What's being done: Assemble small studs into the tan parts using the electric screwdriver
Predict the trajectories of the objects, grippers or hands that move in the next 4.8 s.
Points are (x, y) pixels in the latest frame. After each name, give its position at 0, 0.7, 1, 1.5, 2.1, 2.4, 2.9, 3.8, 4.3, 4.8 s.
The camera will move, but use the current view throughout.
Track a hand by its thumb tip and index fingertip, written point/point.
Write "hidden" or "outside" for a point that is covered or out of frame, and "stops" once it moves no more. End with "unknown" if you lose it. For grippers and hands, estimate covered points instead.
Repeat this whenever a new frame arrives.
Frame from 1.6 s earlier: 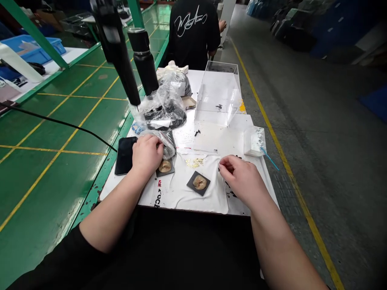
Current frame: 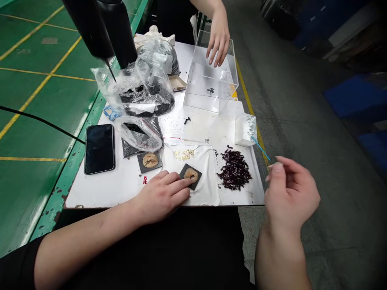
thin blue brush: (261, 149) (266, 140) (289, 144) (263, 163) (225, 174) (222, 172) (222, 172) (224, 175) (224, 175) (224, 179)
right hand: (278, 165)/(277, 157) (278, 147)/(277, 145) (319, 155)/(325, 156) (300, 167)/(306, 170) (247, 168)/(256, 167) (242, 166)/(250, 166) (240, 167)/(251, 167) (241, 172)/(245, 170) (241, 172)/(245, 170) (239, 177)/(246, 177)

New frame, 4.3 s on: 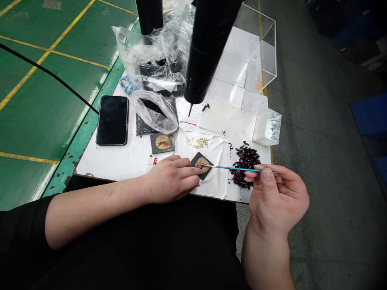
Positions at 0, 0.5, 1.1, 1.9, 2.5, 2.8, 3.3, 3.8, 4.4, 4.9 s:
thin blue brush: (242, 169) (242, 173) (272, 172) (293, 139) (286, 151) stops
small black hinge piece: (206, 107) (206, 107) (206, 107) (206, 107) (206, 107) (206, 107) (207, 108) (209, 161) (206, 164) (206, 164)
left hand: (196, 184)/(192, 182) (196, 185)/(193, 182) (197, 185)/(194, 181) (196, 178)/(199, 178) (195, 177)/(196, 179) (198, 178)/(198, 178) (191, 173)/(192, 174) (196, 169)/(197, 167) (197, 168)/(201, 163) (199, 169)/(201, 165)
right hand: (264, 169)/(268, 167) (261, 173)/(269, 175) (300, 178)/(310, 182) (311, 148)/(308, 146) (276, 161)/(294, 155) (209, 114)/(210, 114) (211, 112)/(209, 113) (216, 166)/(212, 166) (212, 162)/(208, 166) (212, 163)/(209, 166)

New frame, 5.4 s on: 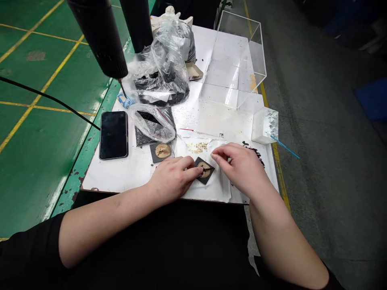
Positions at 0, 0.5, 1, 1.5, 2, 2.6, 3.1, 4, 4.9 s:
black electric screwdriver: (100, 34) (100, 34) (100, 34) (100, 34) (100, 34) (100, 34) outside (353, 127) (308, 131)
left hand: (197, 173)/(201, 171) (195, 174)/(200, 172) (195, 175)/(200, 172) (196, 175)/(199, 172) (196, 175)/(200, 172) (195, 173)/(200, 171) (196, 180)/(200, 175) (195, 175)/(194, 174) (205, 188)/(205, 166)
right hand: (213, 156)/(211, 157) (209, 150)/(208, 155) (213, 155)/(210, 157) (211, 172)/(206, 172) (213, 175)/(205, 174) (218, 151)/(212, 149) unknown

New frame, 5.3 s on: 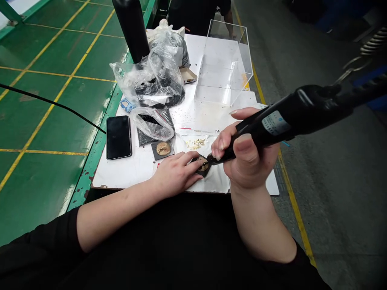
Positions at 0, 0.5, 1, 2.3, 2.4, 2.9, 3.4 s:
black electric screwdriver: (273, 125) (249, 125) (247, 126) outside stops
small dark plastic piece: (203, 167) hidden hidden (221, 122) (243, 62) hidden hidden
small black hinge piece: (206, 164) hidden hidden (216, 120) (237, 59) hidden hidden
large clear bag of black parts: (151, 82) (151, 82) (151, 82) (151, 82) (151, 82) (151, 82) (159, 91)
left hand: (203, 176)/(204, 162) (202, 174)/(200, 165) (202, 174)/(200, 166) (196, 175)/(203, 150) (194, 171)/(200, 150) (135, 89)/(140, 90) (164, 83)/(160, 80)
right hand: (239, 139)/(236, 117) (212, 142)/(217, 130) (210, 141)/(216, 133) (227, 121)/(226, 119) (245, 81)/(238, 82) (223, 165)/(219, 157) (228, 177)/(232, 168)

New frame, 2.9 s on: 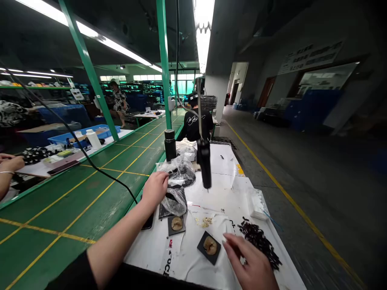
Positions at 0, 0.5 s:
left hand: (169, 178)/(171, 178) (184, 172)/(182, 170)
right hand: (228, 244)/(224, 235) (240, 267)/(240, 253)

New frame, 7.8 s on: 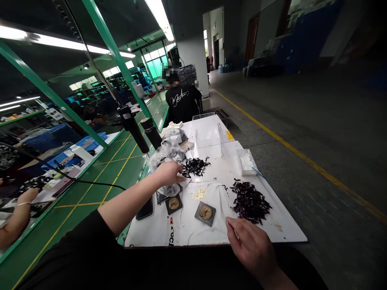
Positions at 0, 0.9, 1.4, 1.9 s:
left hand: (184, 179)/(180, 175) (164, 157)/(162, 153) unknown

